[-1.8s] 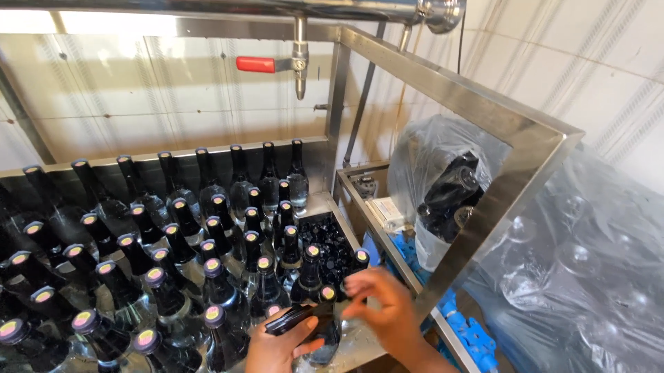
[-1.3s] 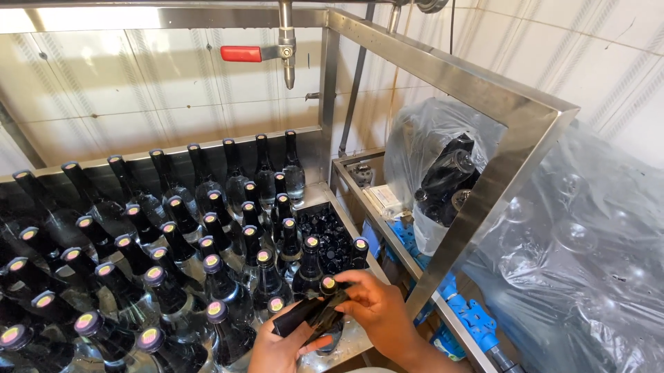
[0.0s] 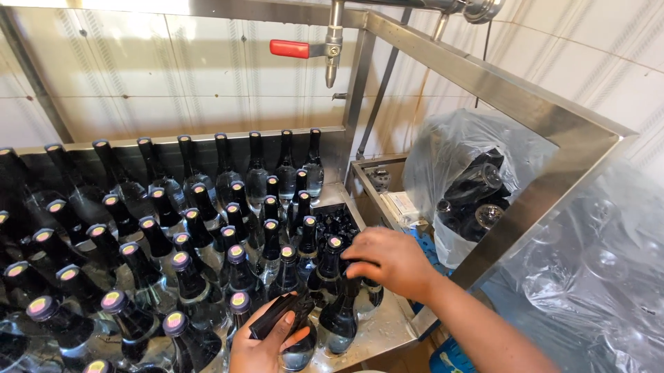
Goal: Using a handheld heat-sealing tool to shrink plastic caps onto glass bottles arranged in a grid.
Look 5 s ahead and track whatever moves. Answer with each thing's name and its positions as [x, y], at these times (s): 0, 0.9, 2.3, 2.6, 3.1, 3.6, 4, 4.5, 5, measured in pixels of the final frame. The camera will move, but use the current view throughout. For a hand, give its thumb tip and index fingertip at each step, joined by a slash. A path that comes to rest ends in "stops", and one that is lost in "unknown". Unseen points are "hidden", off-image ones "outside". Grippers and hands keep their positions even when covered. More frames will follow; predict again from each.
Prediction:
stack of black shrink sleeves: [280, 314] [284, 313] [298, 325] [303, 325] [286, 320] [256, 325] [250, 329] [248, 335] [262, 332]
black shrink sleeve: [350, 276] [347, 293] hidden [342, 292] stops
black shrink sleeve: hidden hidden [335, 313] [339, 312] [341, 292] [357, 231] [341, 237] [331, 250] [331, 249]
left hand: [289, 310]/[293, 297] [295, 307]/[298, 294] [314, 323]/[323, 309] [320, 323]/[326, 306] [306, 322]/[303, 300] [271, 319]/[273, 302] [267, 323]/[268, 305] [265, 327]/[264, 310] [277, 318]/[277, 309]
right hand: [347, 269]/[343, 257] [336, 302]/[352, 269] [335, 318]/[336, 293] [350, 305]/[351, 300] [376, 288]/[366, 309] [374, 231]/[366, 227] [353, 232]/[346, 226] [336, 252]/[326, 247] [317, 271]/[307, 238]

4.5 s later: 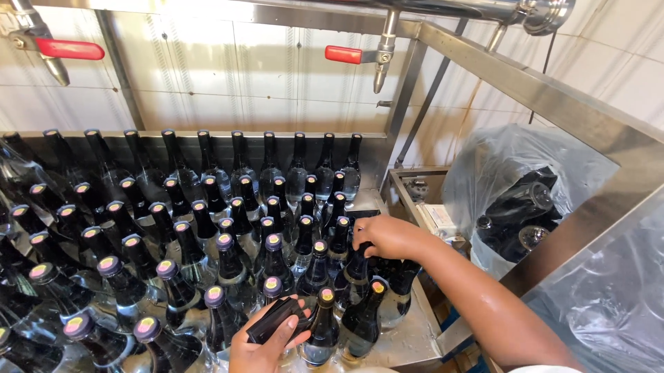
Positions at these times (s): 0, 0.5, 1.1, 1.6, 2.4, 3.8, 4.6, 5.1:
stack of black shrink sleeves: [276, 320] [289, 320] [315, 324] [289, 322] [230, 315] [255, 322] [236, 331] [240, 337]
black shrink sleeve: hidden hidden [343, 308] [351, 266] [307, 239] [317, 257] stops
black shrink sleeve: hidden hidden hidden hidden hidden [282, 318] [336, 293] [323, 294]
left hand: [292, 315]/[293, 300] [304, 309]/[304, 301] [330, 321]/[324, 306] [300, 318]/[299, 304] [242, 313]/[248, 298] [257, 314]/[279, 305] [240, 328]/[252, 321] [252, 333]/[263, 323]
right hand: [366, 256]/[357, 250] [346, 270]/[340, 238] [357, 299]/[364, 301] [371, 258]/[385, 285] [308, 253]/[304, 237] [286, 321]/[289, 324] [349, 297]/[342, 287] [318, 284]/[325, 283]

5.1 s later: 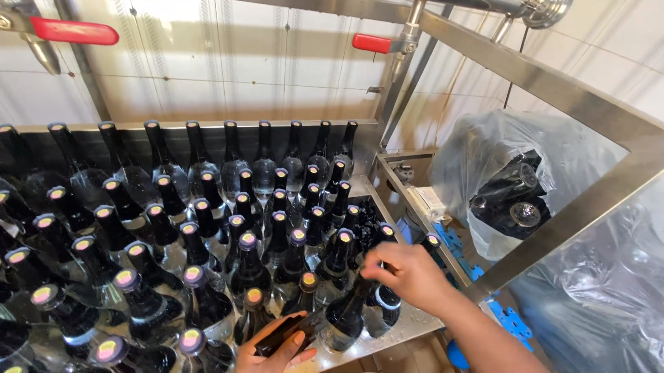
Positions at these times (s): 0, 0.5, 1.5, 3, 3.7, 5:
stack of black shrink sleeves: [285, 335] [298, 347] [319, 368] [223, 350] [231, 337] [235, 332]
black shrink sleeve: hidden hidden [353, 350] [306, 288] stops
left hand: [299, 329]/[303, 317] [312, 345]/[313, 329] [337, 361]/[335, 346] [243, 344]/[255, 330] [248, 329]/[259, 318] [238, 333]/[238, 319]
right hand: [362, 274]/[369, 273] [357, 307]/[351, 287] [364, 344]/[368, 328] [314, 290]/[302, 289] [250, 357]/[246, 327] [323, 246]/[321, 232]

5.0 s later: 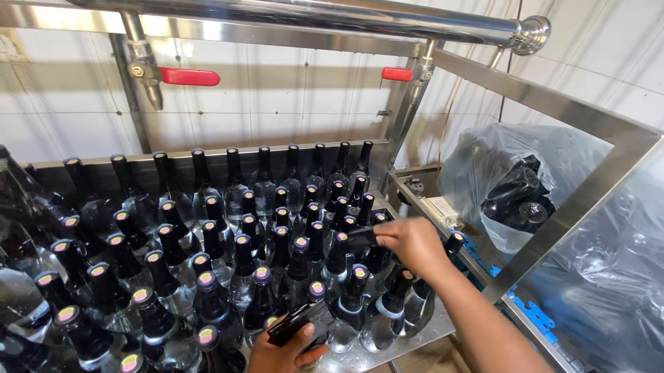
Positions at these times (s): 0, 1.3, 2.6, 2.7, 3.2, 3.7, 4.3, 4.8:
stack of black shrink sleeves: [300, 324] [285, 328] [229, 340] [225, 344] [215, 353] [218, 353] [234, 351] [273, 349]
black shrink sleeve: [362, 237] [330, 241] [340, 246] stops
black shrink sleeve: hidden hidden [316, 261] [318, 240] [296, 235] [298, 248] stops
black shrink sleeve: hidden hidden hidden hidden hidden hidden [265, 339] [304, 343]
left hand: [306, 322]/[297, 315] [293, 322]/[293, 311] [246, 334]/[251, 321] [239, 337]/[246, 323] [229, 346]/[235, 331] [232, 347]/[241, 329] [251, 342]/[261, 332] [292, 369]/[291, 335]
right hand: [372, 242]/[368, 230] [336, 259]/[330, 232] [327, 259]/[322, 259] [336, 242]/[332, 231] [295, 225]/[297, 224] [300, 261]/[296, 245] [242, 343]/[253, 341] [303, 339]/[311, 340]

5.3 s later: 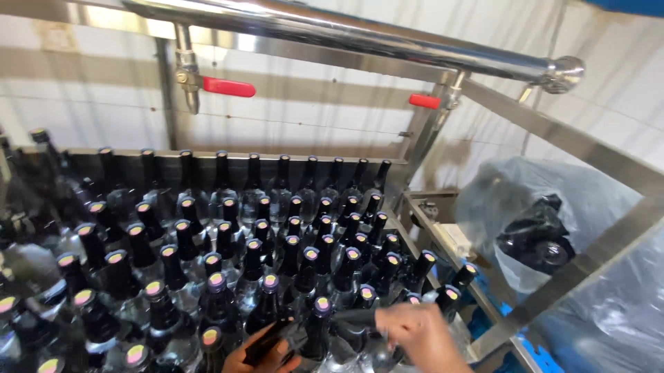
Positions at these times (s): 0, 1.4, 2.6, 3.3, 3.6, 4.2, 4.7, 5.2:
stack of black shrink sleeves: [272, 343] [256, 355] outside [195, 372] [198, 369] [198, 371] outside [278, 360]
black shrink sleeve: [353, 321] [309, 318] [323, 309] stops
black shrink sleeve: hidden hidden outside [296, 339] [261, 332] [275, 339] stops
left hand: [282, 337]/[285, 325] [269, 343]/[270, 338] outside/[242, 371] outside/[216, 365] [207, 370]/[218, 359] outside/[220, 362] outside unknown
right hand: [375, 320]/[362, 324] [314, 334]/[300, 296] outside [315, 350]/[309, 333] [269, 315]/[273, 318] [265, 358]/[275, 307] outside outside

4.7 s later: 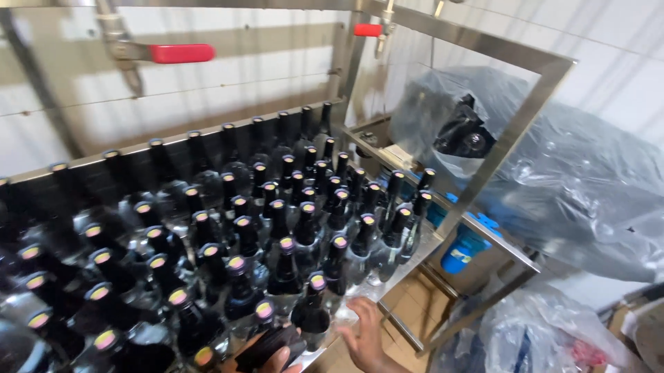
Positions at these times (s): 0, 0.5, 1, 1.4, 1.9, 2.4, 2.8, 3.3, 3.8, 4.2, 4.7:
stack of black shrink sleeves: [270, 349] [315, 303] [352, 266] [327, 296] [227, 358] outside [228, 366] [221, 343] [213, 351] [205, 355] [196, 356]
black shrink sleeve: hidden hidden hidden [348, 289] [254, 356] outside [258, 360] [296, 253] [280, 237] [272, 241] [274, 246]
right hand: [338, 328]/[346, 304] [412, 285]/[400, 277] [436, 227]/[428, 228] [357, 288]/[362, 283] [256, 350]/[267, 353] outside [259, 372]/[251, 362] [318, 251]/[321, 259] [283, 230]/[279, 226] [283, 249]/[270, 250] [284, 256]/[261, 240]

